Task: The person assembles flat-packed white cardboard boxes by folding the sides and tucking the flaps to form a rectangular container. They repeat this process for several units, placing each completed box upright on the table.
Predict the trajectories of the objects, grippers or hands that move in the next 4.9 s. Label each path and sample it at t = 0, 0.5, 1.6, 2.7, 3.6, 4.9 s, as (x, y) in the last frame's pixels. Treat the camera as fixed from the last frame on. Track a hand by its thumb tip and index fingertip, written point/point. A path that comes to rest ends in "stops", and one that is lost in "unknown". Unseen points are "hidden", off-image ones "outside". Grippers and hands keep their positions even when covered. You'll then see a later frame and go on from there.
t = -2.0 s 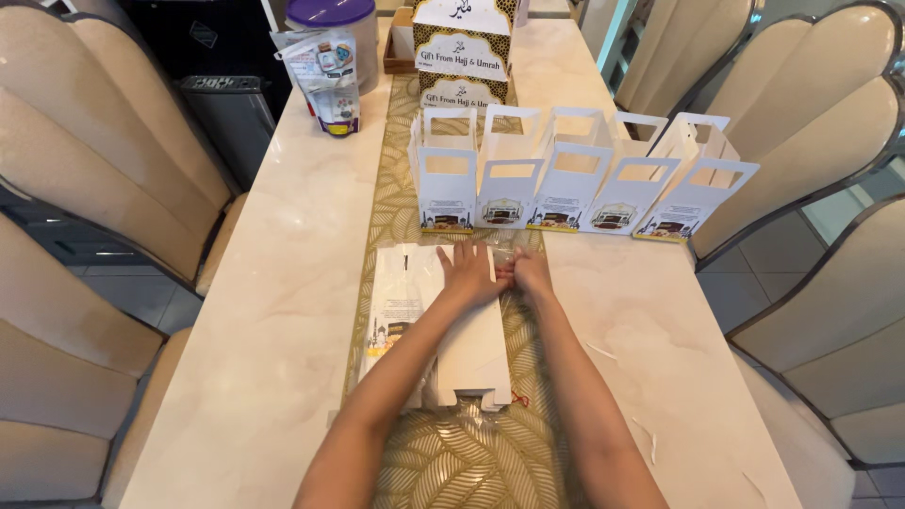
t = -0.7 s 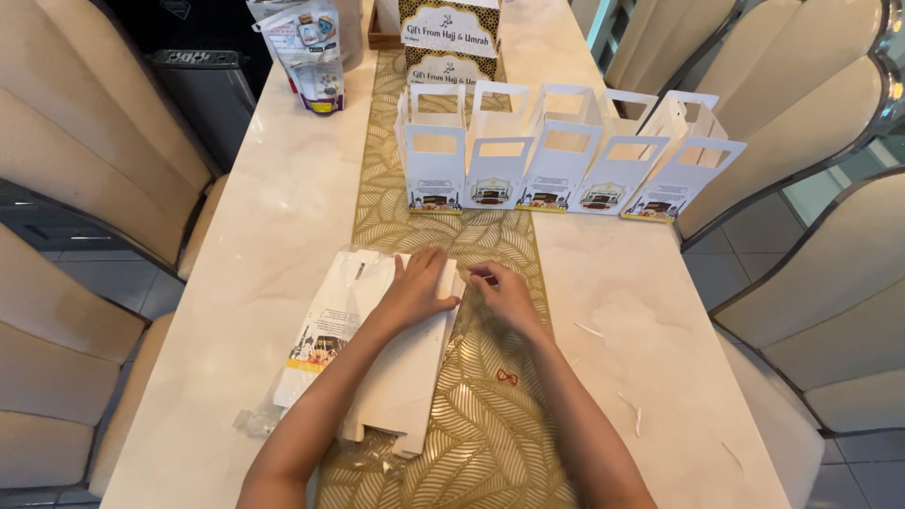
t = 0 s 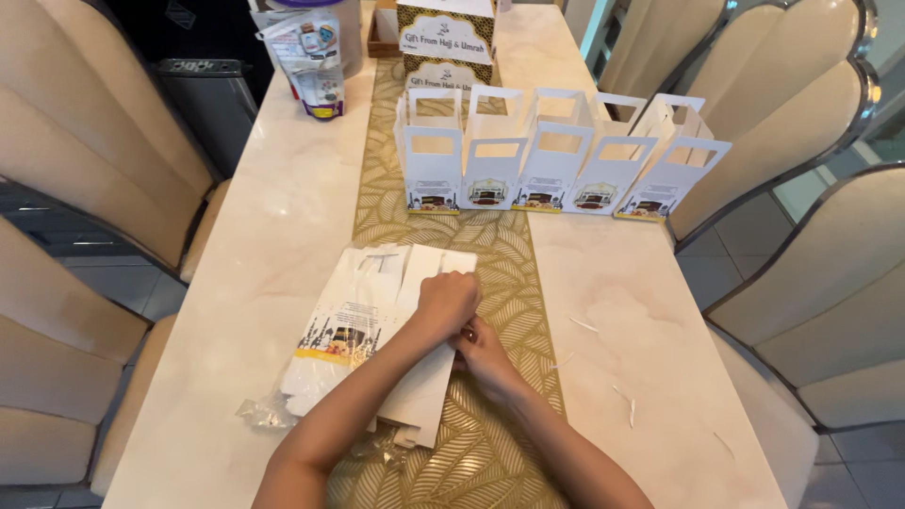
white printed cardboard gift box: (403, 336) (415, 344) (563, 294) (693, 375) (662, 336) (578, 336)
left hand: (475, 289)/(466, 290) (392, 343)/(386, 308) (484, 315)/(496, 290) (595, 375)/(612, 349) (572, 306)/(581, 310) (539, 290)/(541, 258)
right hand: (447, 328)/(444, 315) (463, 337)/(464, 337) (604, 362)/(624, 320) (708, 335)/(745, 308) (676, 405)/(676, 375) (594, 400)/(588, 374)

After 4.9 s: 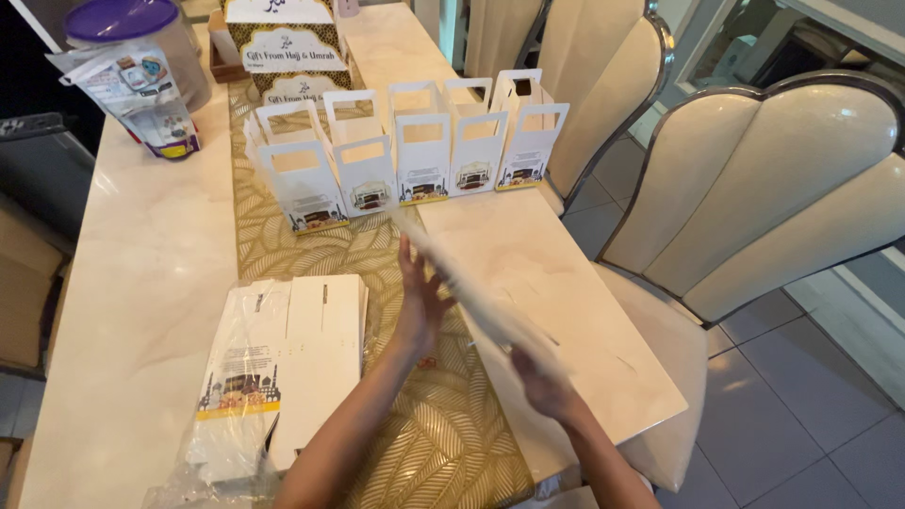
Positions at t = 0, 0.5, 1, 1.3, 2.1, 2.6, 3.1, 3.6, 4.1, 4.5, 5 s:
white printed cardboard gift box: (478, 300) (508, 332) (522, 286) (493, 262) (544, 292) (541, 272) (547, 272) (540, 282) (481, 248) (481, 247) (516, 259)
left hand: (428, 268)/(426, 238) (439, 286)/(489, 265) (483, 285)/(486, 260) (456, 268)/(466, 260) (461, 253)/(461, 271) (532, 310)/(440, 225) (494, 278)/(424, 216) (540, 320)/(476, 229) (424, 238)/(454, 235) (440, 252)/(405, 236) (544, 311)/(452, 254)
right hand: (508, 352)/(500, 331) (495, 408)/(500, 350) (520, 350)/(513, 332) (638, 328)/(617, 330) (636, 278)/(635, 316) (614, 301)/(609, 287) (626, 321)/(602, 274) (587, 277)/(574, 250) (603, 317)/(610, 301) (566, 320)/(568, 335) (529, 328)/(562, 287)

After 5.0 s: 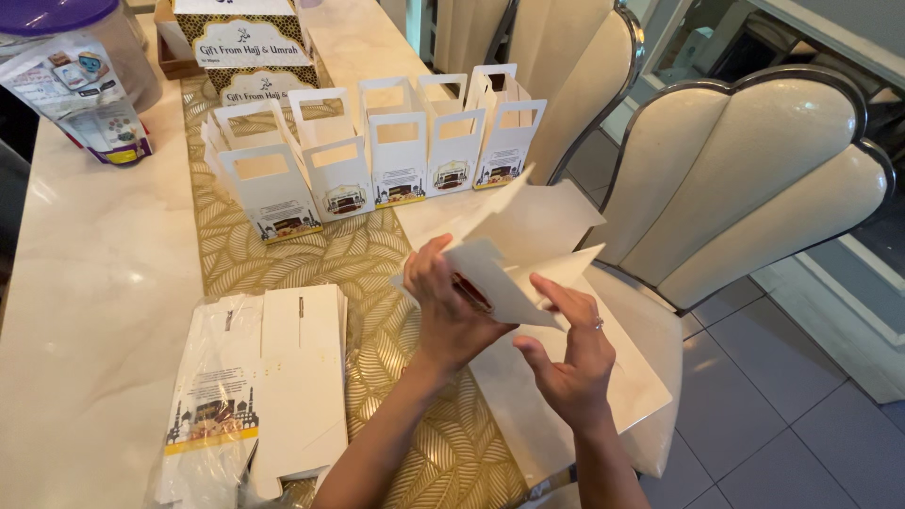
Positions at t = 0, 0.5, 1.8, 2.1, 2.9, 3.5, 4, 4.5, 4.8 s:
white printed cardboard gift box: (502, 262) (472, 257) (464, 261) (466, 259) (472, 258) (465, 255) (463, 269) (461, 278) (489, 272)
left hand: (530, 312)/(436, 260) (524, 311)/(482, 274) (502, 287)/(487, 253) (499, 286)/(469, 258) (500, 286)/(456, 265) (524, 302)/(449, 257) (517, 292)/(493, 242) (518, 296)/(481, 243) (521, 339)/(508, 277)
right hand: (519, 333)/(551, 289) (537, 265)/(541, 244) (491, 291)/(495, 269) (490, 283)/(493, 267) (490, 290)/(495, 284) (511, 309)/(523, 295) (510, 289)/(514, 283) (508, 289)/(510, 282) (522, 278)/(513, 257)

